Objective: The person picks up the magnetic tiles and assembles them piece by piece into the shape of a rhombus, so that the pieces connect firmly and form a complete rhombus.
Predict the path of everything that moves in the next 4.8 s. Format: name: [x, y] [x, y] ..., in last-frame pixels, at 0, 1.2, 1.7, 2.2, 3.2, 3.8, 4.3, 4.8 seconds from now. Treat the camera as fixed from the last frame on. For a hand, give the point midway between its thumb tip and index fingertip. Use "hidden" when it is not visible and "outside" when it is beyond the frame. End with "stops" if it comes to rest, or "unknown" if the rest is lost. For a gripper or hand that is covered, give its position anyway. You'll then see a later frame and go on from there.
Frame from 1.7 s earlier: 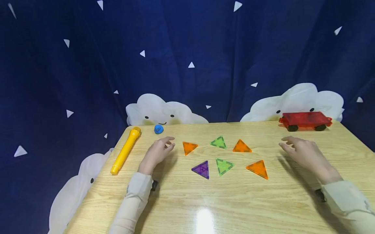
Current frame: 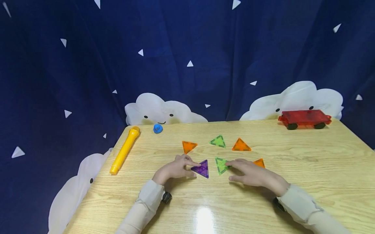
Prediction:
green triangular magnetic tile: [222, 165] [224, 171] [224, 172] [224, 171] [224, 174] [225, 175] [221, 175] [217, 176]
left hand: [200, 171] [199, 177] [205, 174] [205, 176] stops
right hand: [228, 170] [231, 177] [224, 169] [222, 170] [223, 173] [224, 173] [221, 174] [218, 175]

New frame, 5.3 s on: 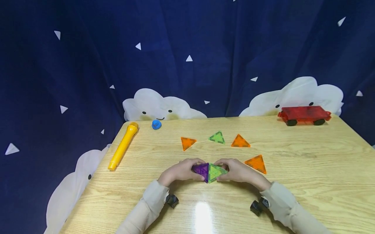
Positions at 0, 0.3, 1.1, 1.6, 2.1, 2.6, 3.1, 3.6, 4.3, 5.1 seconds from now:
purple triangular magnetic tile: [203, 171] [202, 171] [198, 172] [196, 173] stops
green triangular magnetic tile: [215, 172] [214, 172] [210, 175] [207, 175] [205, 176] stops
orange triangular magnetic tile: [187, 142] [187, 142] [187, 142] [187, 142] [187, 142] [186, 143] [187, 143] [190, 145] [198, 152] [204, 155]
left hand: [207, 171] [206, 170] [203, 172] [200, 173] [197, 174] stops
right hand: [217, 172] [217, 172] [217, 174] [214, 167] [202, 150] [196, 146] [194, 147] [197, 152] [206, 159] [208, 154]

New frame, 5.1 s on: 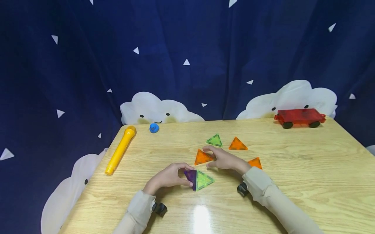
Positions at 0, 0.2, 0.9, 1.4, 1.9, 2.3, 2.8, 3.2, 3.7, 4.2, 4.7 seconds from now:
orange triangular magnetic tile: [202, 157] [202, 157] [203, 158] [205, 158] [208, 161] [209, 163] [209, 165] [207, 167] stops
left hand: [195, 177] [195, 177] [195, 177] [195, 177] [195, 177] [195, 178] [195, 177] [196, 177] [197, 175] [199, 171] [202, 169]
right hand: [205, 157] [202, 155] [203, 157] [206, 155] [211, 159] [213, 160] [213, 162] [211, 165] [209, 166] [207, 168] [205, 170]

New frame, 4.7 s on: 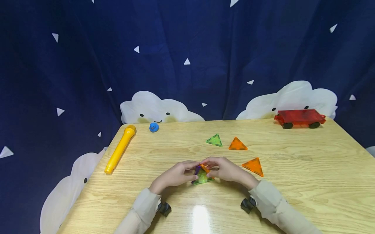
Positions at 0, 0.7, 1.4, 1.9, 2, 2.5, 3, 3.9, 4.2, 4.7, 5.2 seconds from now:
purple triangular magnetic tile: [196, 172] [196, 172] [196, 174] [194, 174] [194, 174] [192, 172] [190, 169] [187, 167] stops
green triangular magnetic tile: [202, 177] [202, 177] [203, 178] [202, 177] [202, 177] [201, 174] [198, 171] [195, 169] stops
orange triangular magnetic tile: [205, 168] [205, 168] [203, 168] [201, 167] [201, 166] [199, 165] [197, 163] [193, 160] stops
orange triangular magnetic tile: [254, 166] [254, 166] [254, 166] [254, 166] [254, 166] [254, 166] [254, 166] [253, 166] [252, 168] [250, 174] [247, 178]
left hand: [202, 169] [202, 170] [202, 172] [202, 172] [202, 172] [201, 170] [197, 167] [194, 165] stops
right hand: [205, 169] [205, 169] [206, 170] [206, 169] [205, 169] [211, 166] [238, 160] [258, 172] [258, 174] [257, 180] [253, 186]

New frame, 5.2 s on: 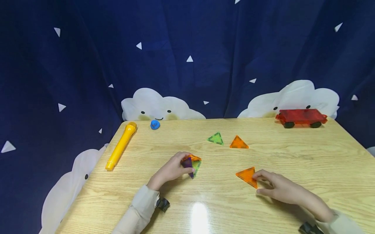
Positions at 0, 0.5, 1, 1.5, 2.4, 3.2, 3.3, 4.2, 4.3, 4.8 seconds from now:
orange triangular magnetic tile: [248, 177] [243, 179] [243, 179] [243, 179] [244, 179] [236, 181] stops
orange triangular magnetic tile: [238, 143] [238, 143] [238, 143] [238, 143] [238, 144] [247, 150] stops
left hand: [195, 163] [195, 163] [200, 157] [232, 174] [241, 188] [229, 189] [228, 189] [239, 181] stops
right hand: [254, 184] [248, 187] [253, 163] [247, 150] [244, 149] [255, 156] [256, 157] [249, 150] stops

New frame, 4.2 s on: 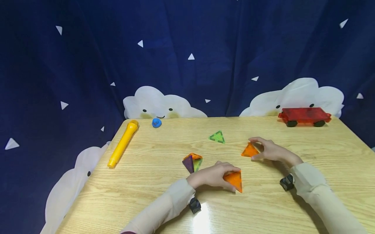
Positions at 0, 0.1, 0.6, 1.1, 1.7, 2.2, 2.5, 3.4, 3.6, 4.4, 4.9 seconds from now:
orange triangular magnetic tile: [235, 180] [235, 180] [235, 180] [236, 180] [228, 173] [227, 172] [226, 171] stops
orange triangular magnetic tile: [250, 151] [250, 151] [250, 151] [251, 152] [252, 156] [252, 160] [250, 164] [242, 169] [242, 169] [238, 170] [236, 170]
left hand: [240, 180] [240, 180] [240, 180] [241, 179] [233, 173] [232, 172] [231, 171] [231, 170] [231, 170] [231, 170] [230, 167]
right hand: [250, 149] [250, 149] [250, 150] [252, 151] [255, 155] [254, 159] [253, 162] [246, 168] [245, 168] [243, 171] [241, 170]

